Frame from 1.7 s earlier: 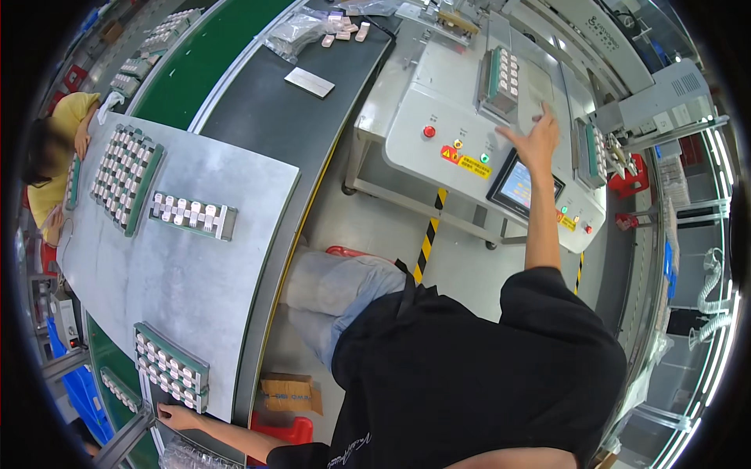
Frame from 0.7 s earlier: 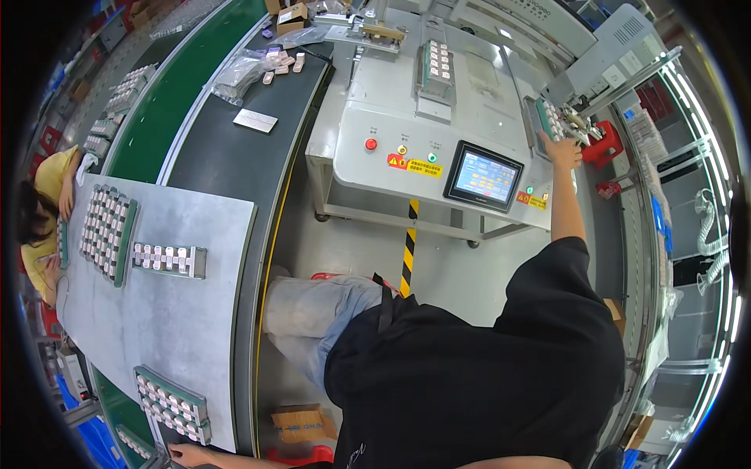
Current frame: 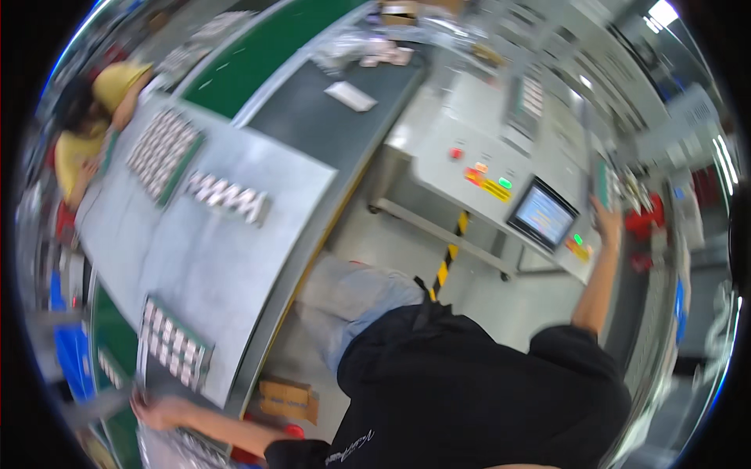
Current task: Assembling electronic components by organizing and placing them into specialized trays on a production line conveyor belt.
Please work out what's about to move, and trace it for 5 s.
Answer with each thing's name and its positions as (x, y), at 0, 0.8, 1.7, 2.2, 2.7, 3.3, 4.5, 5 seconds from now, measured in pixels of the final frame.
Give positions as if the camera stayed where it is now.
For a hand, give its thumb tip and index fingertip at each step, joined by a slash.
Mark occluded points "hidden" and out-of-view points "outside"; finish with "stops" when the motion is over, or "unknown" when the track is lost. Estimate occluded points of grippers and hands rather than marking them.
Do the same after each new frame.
green and metal tray of white components: (606, 185) (167, 378) (115, 326) (113, 356) stops
green and metal tray of white components: (180, 335) (180, 335) (167, 313) (214, 320) (325, 275) (613, 186) (606, 176) (606, 176)
left hand: (137, 397)/(133, 385) (184, 347)/(169, 351) (119, 320)/(108, 342) (211, 369)/(172, 375) (200, 357)/(165, 371) (193, 349)/(160, 363) stops
right hand: (594, 201)/(602, 214) (270, 370)/(212, 322) (198, 337)/(171, 294) (253, 324)/(219, 293) (353, 307)/(348, 257) (600, 193)/(618, 203) (601, 215)/(615, 232) (576, 244)/(578, 248)

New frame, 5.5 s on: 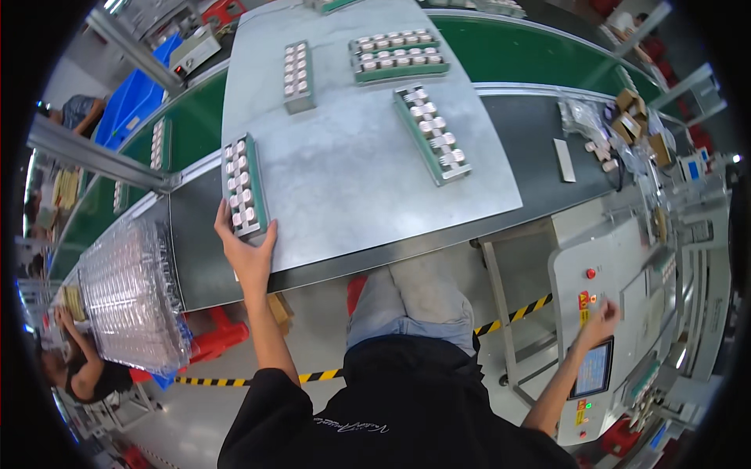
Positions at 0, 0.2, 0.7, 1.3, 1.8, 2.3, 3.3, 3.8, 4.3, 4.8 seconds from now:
small white charger block: hidden hidden hidden hidden hidden hidden (595, 144) (558, 129) (534, 151) (507, 140)
left hand: (273, 221)/(224, 200) (272, 226)/(221, 203) (323, 204)/(304, 161) (389, 148)/(383, 123) (386, 150)/(382, 139) stops
right hand: (603, 301)/(607, 302) (507, 203)/(534, 182) (447, 180)/(464, 132) (460, 175)/(464, 161) (464, 172)/(466, 161) (532, 147)/(534, 145) (585, 137)/(592, 138) (556, 146)/(558, 113) (528, 159)/(536, 137) (507, 143)/(506, 123)

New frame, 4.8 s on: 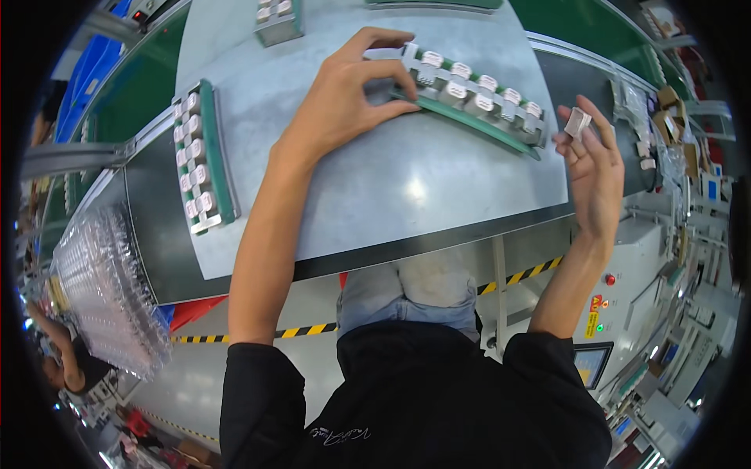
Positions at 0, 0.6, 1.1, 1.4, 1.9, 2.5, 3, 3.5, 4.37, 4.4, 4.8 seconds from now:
partly filled green and metal tray of white components: (475, 101) (456, 85) (461, 93) (461, 91) (465, 90) (465, 91) (465, 103) (468, 103) (475, 97) stops
small white charger block: (577, 122) (441, 89) (427, 81) (429, 78) (431, 74) (428, 78) (498, 76) (635, 146) hidden hidden hidden
left hand: (408, 104)/(406, 89) (400, 114)/(401, 98) (404, 116)/(402, 102) (404, 117)/(403, 102) (407, 116)/(403, 102) (405, 114)/(401, 101) (398, 116)/(396, 99) (398, 111)/(397, 94) (412, 103)/(409, 88) (412, 101)/(409, 87) (416, 97)/(410, 24)
right hand: (580, 127)/(578, 98) (437, 104)/(448, 77) (425, 93)/(433, 62) (425, 83)/(445, 44) (419, 89)/(442, 54) (426, 94)/(436, 81) (507, 85)/(520, 75) (635, 141)/(640, 151) (531, 157)/(545, 156) (530, 156)/(544, 155) (522, 149)/(553, 117)

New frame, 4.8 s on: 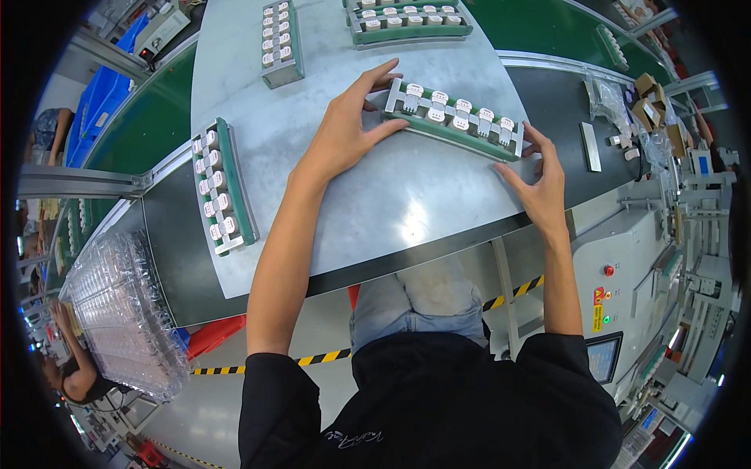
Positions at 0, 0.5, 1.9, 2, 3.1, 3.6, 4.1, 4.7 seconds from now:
partly filled green and metal tray of white components: (454, 120) (464, 132) (504, 131) (508, 132) outside outside outside outside
left hand: (406, 126)/(395, 62) (420, 186)/(437, 107) (414, 134)/(406, 89) (413, 135)/(405, 90) (407, 126)/(404, 104) (400, 131)/(402, 113) (393, 131)/(398, 113) (394, 128)/(398, 113)
right hand: (505, 161)/(529, 128) (513, 128)/(527, 117) (488, 139)/(514, 121) (495, 136)/(512, 125) outside outside outside outside

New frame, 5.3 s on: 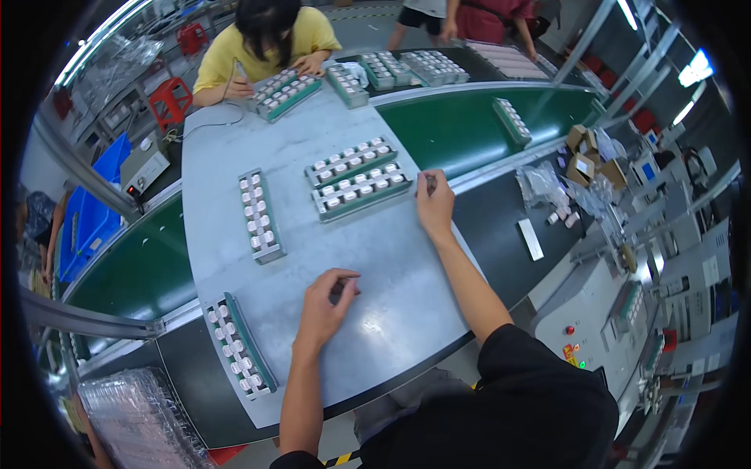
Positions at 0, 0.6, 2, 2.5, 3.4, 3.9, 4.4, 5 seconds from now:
green and metal tray of white components: (512, 121) (507, 118) (425, 264) (401, 301) (389, 251) stops
left hand: (353, 283)/(355, 278) (343, 284)/(346, 282) (310, 254)/(312, 245) (314, 254)/(316, 248) (348, 293)/(331, 271) (342, 286)/(332, 285) (343, 291)/(333, 292) (350, 287)/(339, 287)
right hand: (419, 175)/(422, 177) (491, 125)/(501, 126) (441, 282)/(454, 246) (409, 334)/(426, 292) (426, 255)/(444, 218) (431, 249)/(448, 234) (436, 252)/(447, 239) (439, 247)/(449, 236)

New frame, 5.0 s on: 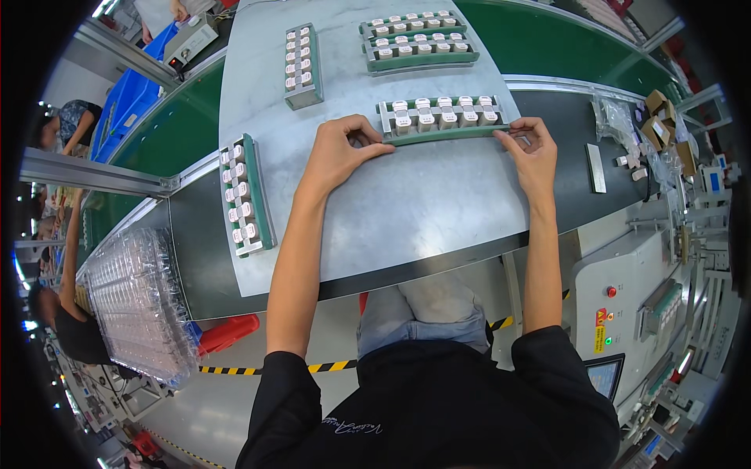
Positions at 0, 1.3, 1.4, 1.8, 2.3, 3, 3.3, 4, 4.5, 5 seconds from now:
green and metal tray of white components: (441, 121) (439, 90) (440, 88) (433, 90) (423, 79) (420, 49) stops
green and metal tray of white components: (302, 66) (302, 66) (302, 66) (302, 66) (302, 66) (305, 67) (326, 114) (290, 165) stops
left hand: (388, 150)/(375, 147) (363, 111)/(335, 95) (388, 128)/(367, 108) (397, 122)/(378, 122) (340, 105)/(283, 89) (330, 100)/(276, 86) (356, 162)/(295, 145) (267, 235)/(211, 221) (264, 217)/(215, 212) (266, 215)/(216, 210)
right hand: (498, 133)/(511, 125) (475, 105)/(506, 77) (479, 102)/(503, 79) (489, 89)/(492, 83) (395, 110)/(464, 44) (394, 72)/(448, 16) (389, 116)/(408, 75) (295, 230)/(317, 170) (442, 231)/(484, 199) (657, 295)/(666, 318)

